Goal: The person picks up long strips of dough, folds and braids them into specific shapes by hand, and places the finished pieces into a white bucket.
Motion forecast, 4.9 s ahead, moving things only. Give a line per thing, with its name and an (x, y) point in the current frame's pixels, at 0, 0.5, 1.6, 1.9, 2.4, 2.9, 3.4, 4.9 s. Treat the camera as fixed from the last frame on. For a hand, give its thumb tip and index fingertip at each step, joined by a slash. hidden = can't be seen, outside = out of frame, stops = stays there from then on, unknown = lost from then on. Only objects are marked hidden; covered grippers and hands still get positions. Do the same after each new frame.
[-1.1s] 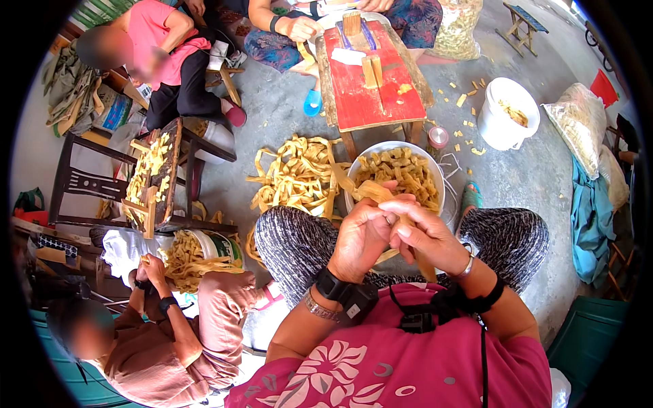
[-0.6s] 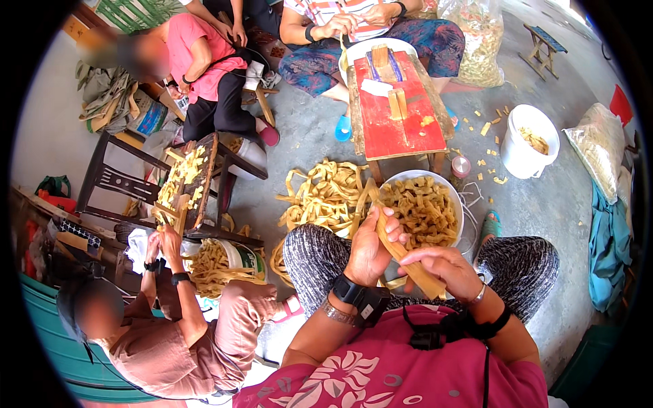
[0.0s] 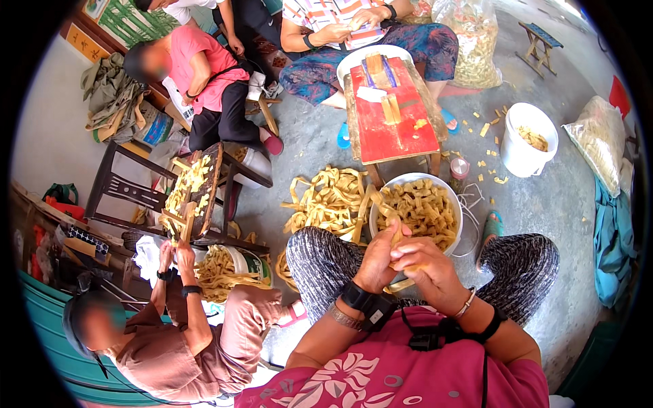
long yellow dough strip: (398, 241) (429, 221) (408, 186) (408, 188) (400, 185) (396, 189) (407, 184) (405, 186)
left hand: (391, 220)/(404, 232) (418, 204)/(415, 219) (407, 181)/(404, 174) (406, 183)/(404, 177) (402, 175)/(399, 175) (394, 162)/(397, 162) (405, 180)/(408, 158) (401, 162)/(410, 173)
right hand: (409, 266)/(403, 259) (455, 171)/(436, 176) (408, 152)/(409, 191) (411, 152)/(411, 193) (401, 168)/(401, 170) (404, 174)/(393, 183) (418, 165)/(401, 174) (421, 188)/(425, 195)

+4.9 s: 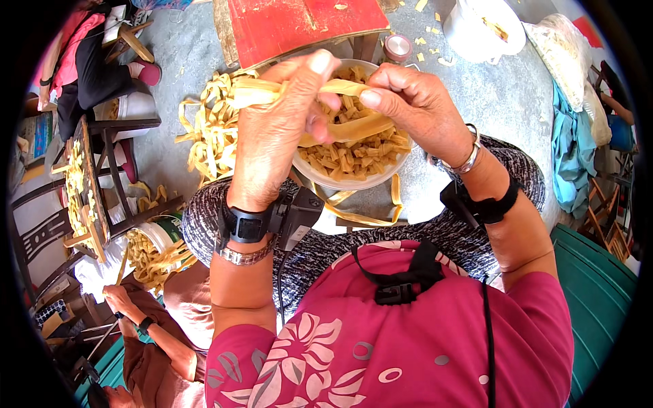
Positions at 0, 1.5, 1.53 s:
long yellow dough strip: (332, 96) (331, 16) (323, 28)
left hand: (317, 54)/(335, 68) (341, 95)/(328, 102) (339, 93)/(331, 101)
right hand: (365, 97)/(370, 104) (352, 30)/(358, 34) (344, 49)/(349, 50)

